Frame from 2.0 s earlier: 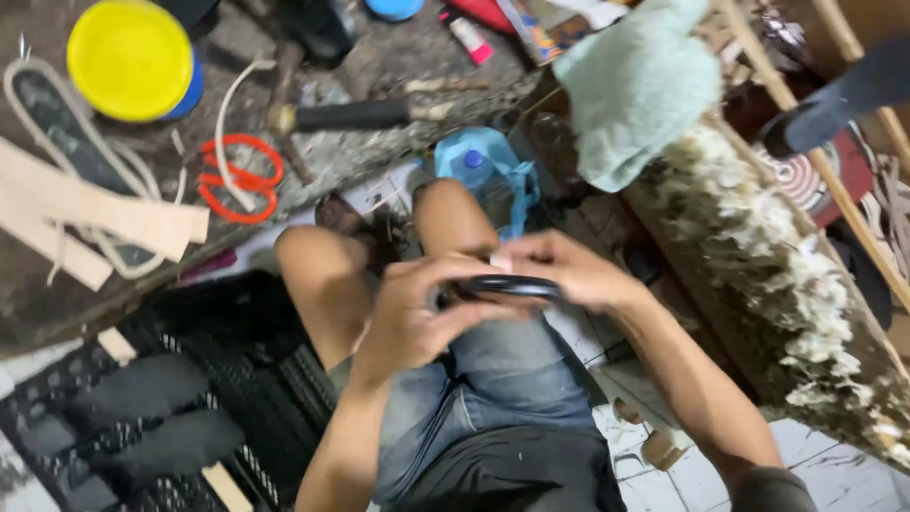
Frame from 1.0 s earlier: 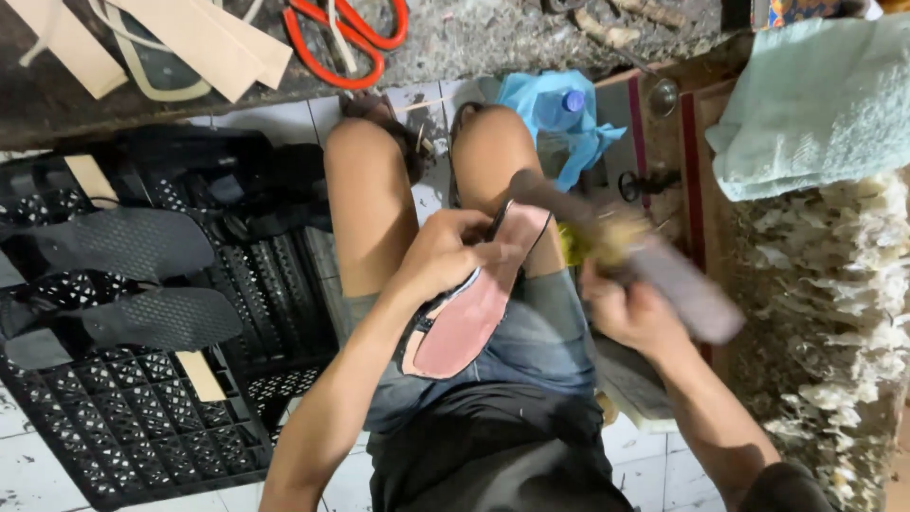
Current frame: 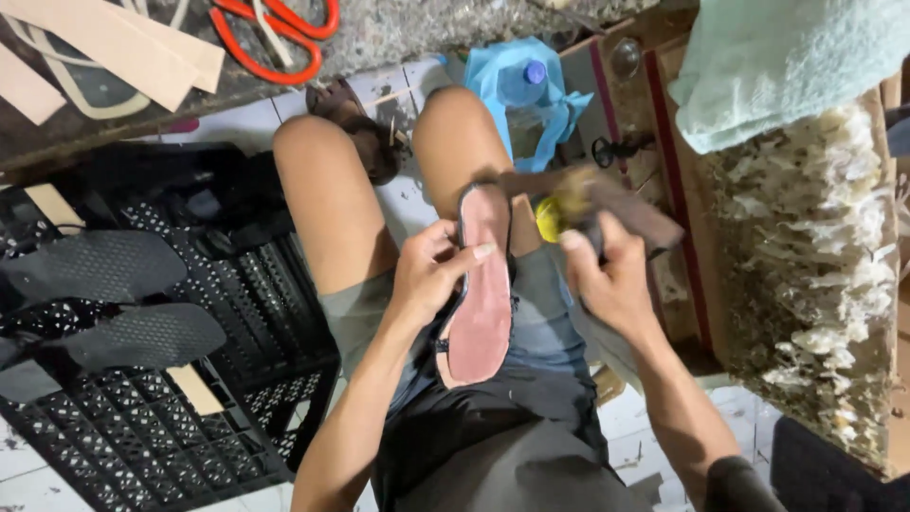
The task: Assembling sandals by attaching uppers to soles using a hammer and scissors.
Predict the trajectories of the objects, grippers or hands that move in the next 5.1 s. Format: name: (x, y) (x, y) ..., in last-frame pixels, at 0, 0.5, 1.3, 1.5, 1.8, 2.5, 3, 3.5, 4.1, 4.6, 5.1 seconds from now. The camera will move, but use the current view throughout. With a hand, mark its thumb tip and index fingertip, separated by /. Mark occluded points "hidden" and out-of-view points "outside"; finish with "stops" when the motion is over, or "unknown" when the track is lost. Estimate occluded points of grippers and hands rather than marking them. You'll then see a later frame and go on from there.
sandal upper with pink insole and black straps: (478, 287) (483, 289) (487, 293) (483, 287) (485, 287) (420, 267) stops
hammer with black handle: (586, 216) (561, 250) (584, 262) (619, 271) (583, 297) (626, 296) (588, 286) (584, 310) (573, 338) (558, 340) (532, 358)
left hand: (484, 248)/(471, 245) (481, 252)/(470, 249) (487, 254)/(471, 247) (480, 253)/(466, 246) (485, 254)/(469, 247) (400, 269)/(372, 252) (388, 272)/(372, 260) (393, 271)/(379, 264) (392, 266)/(378, 263) stops
right hand: (567, 233)/(581, 275) (540, 269)/(560, 238) (559, 275)/(557, 325) (591, 274)/(569, 317) (566, 315)/(559, 343) (596, 300)/(578, 299) (574, 300)/(566, 308) (571, 319)/(551, 348) (549, 346)/(541, 367) (532, 348)/(538, 339) (515, 364)/(522, 357)

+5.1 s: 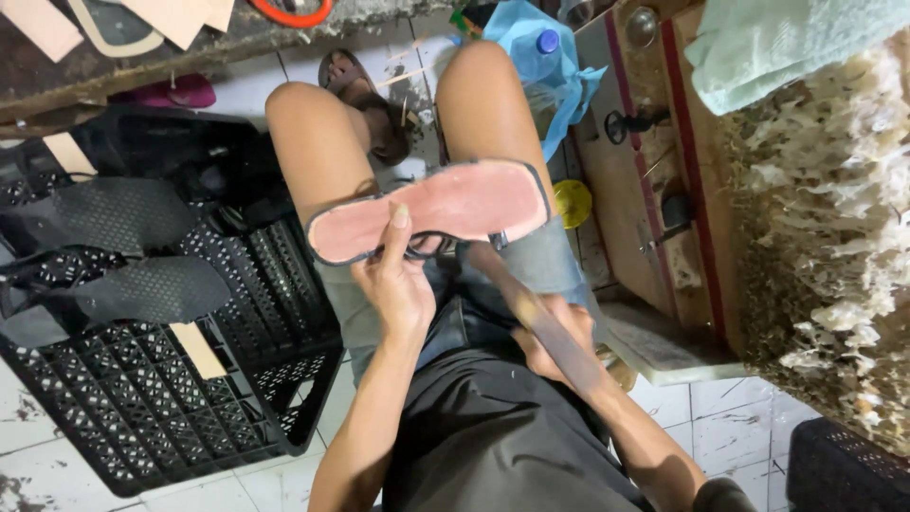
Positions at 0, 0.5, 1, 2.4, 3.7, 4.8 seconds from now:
sandal upper with pink insole and black straps: (431, 212) (413, 209) (409, 181) stops
hammer with black handle: (537, 316) (517, 188) outside outside stops
orange-handled scissors: (291, 11) (291, 11) (291, 11) outside (384, 55) (370, 49)
long beige strip: (213, 13) (213, 13) (213, 13) outside (168, 49) (180, 42)
left hand: (403, 217)/(382, 209) (388, 215)/(356, 193) (284, 150)/(251, 134) outside outside outside
right hand: (521, 326)/(528, 320) (510, 196)/(516, 185) outside outside (329, 47)/(344, 56) (317, 24)/(357, 69)

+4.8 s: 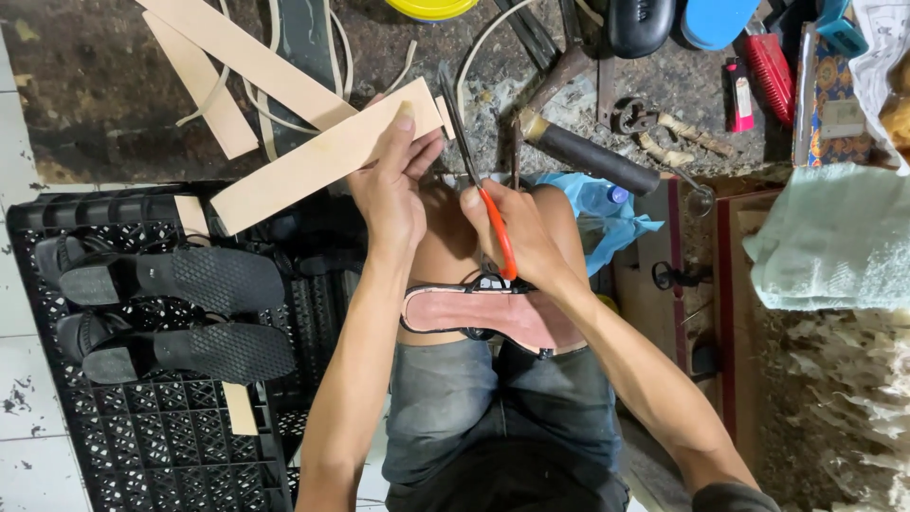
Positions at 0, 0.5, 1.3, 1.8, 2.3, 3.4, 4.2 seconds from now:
sandal upper with pink insole and black straps: (491, 313) (491, 313) (491, 313) (491, 313) (491, 313) (502, 333) (511, 339)
orange-handled scissors: (481, 192) (475, 192) (480, 189) (530, 117) (541, 73) hidden hidden
long beige strip: (327, 159) (319, 165) (253, 128) (256, 59) (383, 188) stops
small beige cut piece: hidden hidden (411, 84) (411, 84) hidden (502, 342) (487, 345)
left hand: (410, 117)/(384, 99) (427, 121)/(392, 99) (398, 118)/(363, 98) (359, 112)/(359, 105) (407, 116)/(393, 97) (464, 331)/(455, 314) (479, 349)/(461, 328)
right hand: (464, 193)/(480, 225) (456, 207)/(465, 211) (470, 212)/(487, 220) (540, 133)/(553, 119) (556, 103)/(557, 74) (513, 346)/(514, 338) (505, 355)/(505, 348)

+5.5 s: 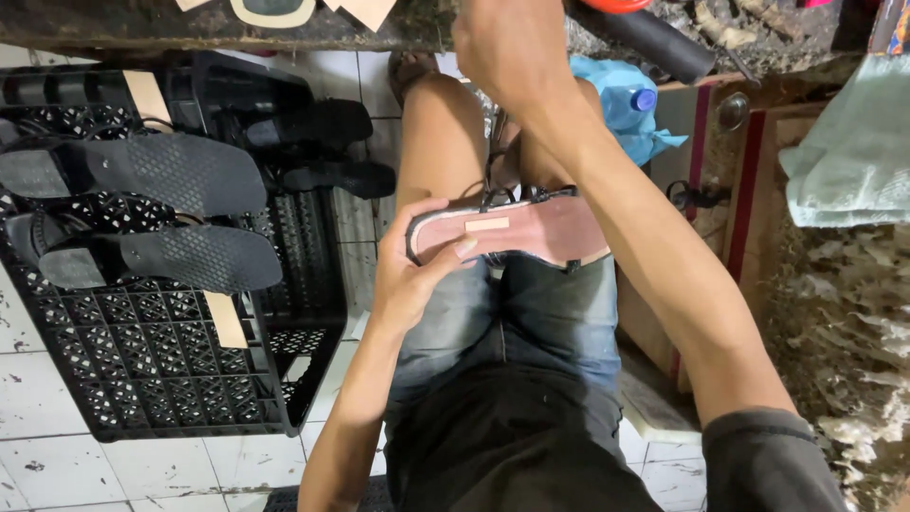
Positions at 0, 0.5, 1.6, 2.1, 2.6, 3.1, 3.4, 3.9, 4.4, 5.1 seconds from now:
sandal upper with pink insole and black straps: (508, 232) (520, 251) (553, 275) (555, 271) (593, 306) (654, 372) (617, 363) (620, 355) (824, 355) outside
small beige cut piece: (486, 223) (505, 238) (518, 260) (521, 263) (558, 283) (613, 338) (591, 328) (592, 323) (808, 322) outside
small beige cut piece: hidden (573, 262) (517, 285) (520, 284) (547, 302) (589, 355) (565, 342) (563, 328) (746, 305) outside
left hand: (470, 244)/(454, 210) (495, 262)/(467, 218) (513, 289)/(482, 236) (534, 293)/(492, 244) (560, 309)/(554, 281) (634, 336)/(658, 315) (599, 332)/(610, 300) (623, 323)/(627, 289) (863, 313)/(872, 272) outside

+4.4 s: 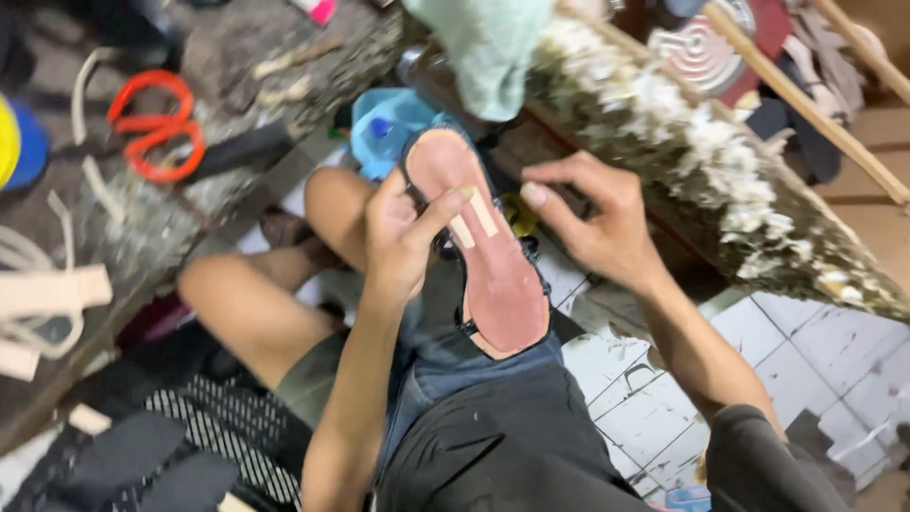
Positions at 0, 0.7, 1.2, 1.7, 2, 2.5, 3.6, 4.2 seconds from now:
sandal upper with pink insole and black straps: (481, 242) (639, 127) (439, 291) (390, 342) (369, 359) (377, 382) (389, 394) (380, 416)
small beige cut piece: (483, 215) (661, 93) (439, 260) (390, 314) hidden hidden hidden hidden
small beige cut piece: (462, 232) (633, 103) (421, 277) (377, 330) (371, 353) hidden hidden hidden
black heeled sole: hidden hidden (604, 224) (480, 323) (454, 376) (418, 390) (426, 392) (413, 395)
left hand: (464, 192)/(445, 159) (662, 56)/(637, 51) (422, 235)/(403, 201) (371, 299)/(334, 258) (309, 316)/(337, 280) (322, 335)/(348, 301) (341, 341)/(361, 314) (384, 368)/(327, 319)

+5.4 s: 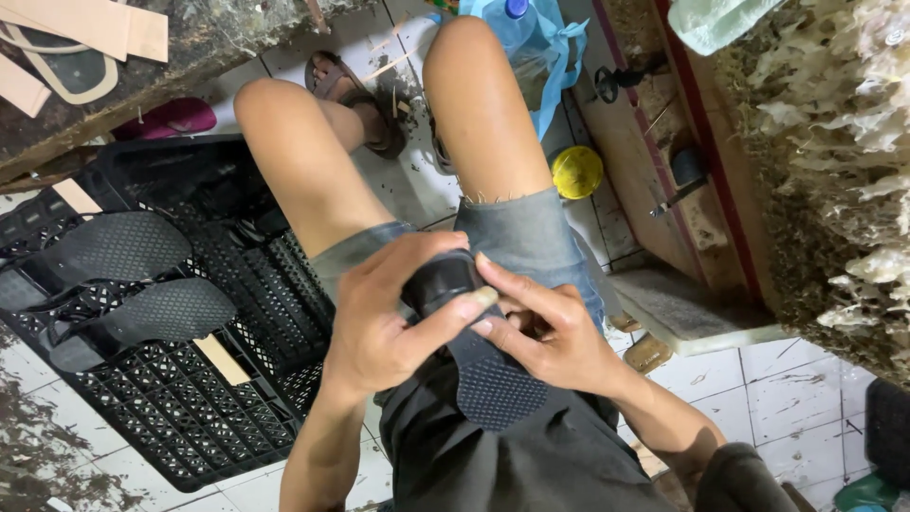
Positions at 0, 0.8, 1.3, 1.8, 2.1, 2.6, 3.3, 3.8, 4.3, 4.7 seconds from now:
black heeled sole: (481, 341) (522, 300) (527, 305) (523, 299) (521, 296) (522, 298) (528, 301) (528, 297) (519, 305) (508, 309)
left hand: (483, 292)/(466, 264) (461, 344)/(460, 284) (482, 331)/(476, 289) (492, 333)/(479, 293) (489, 328)/(477, 293) (488, 325)/(481, 308) (503, 316)/(482, 317) (506, 321)/(478, 324) (501, 308)/(467, 272) (496, 309)/(488, 288)
right hand: (478, 323)/(481, 259) (563, 266)/(554, 264) (533, 314)/(535, 287) (515, 296)/(532, 278) (516, 289)/(529, 282) (516, 291)/(530, 286) (525, 288)/(534, 278) (555, 269)/(563, 252) (542, 277)/(557, 256) (525, 281)/(542, 265)

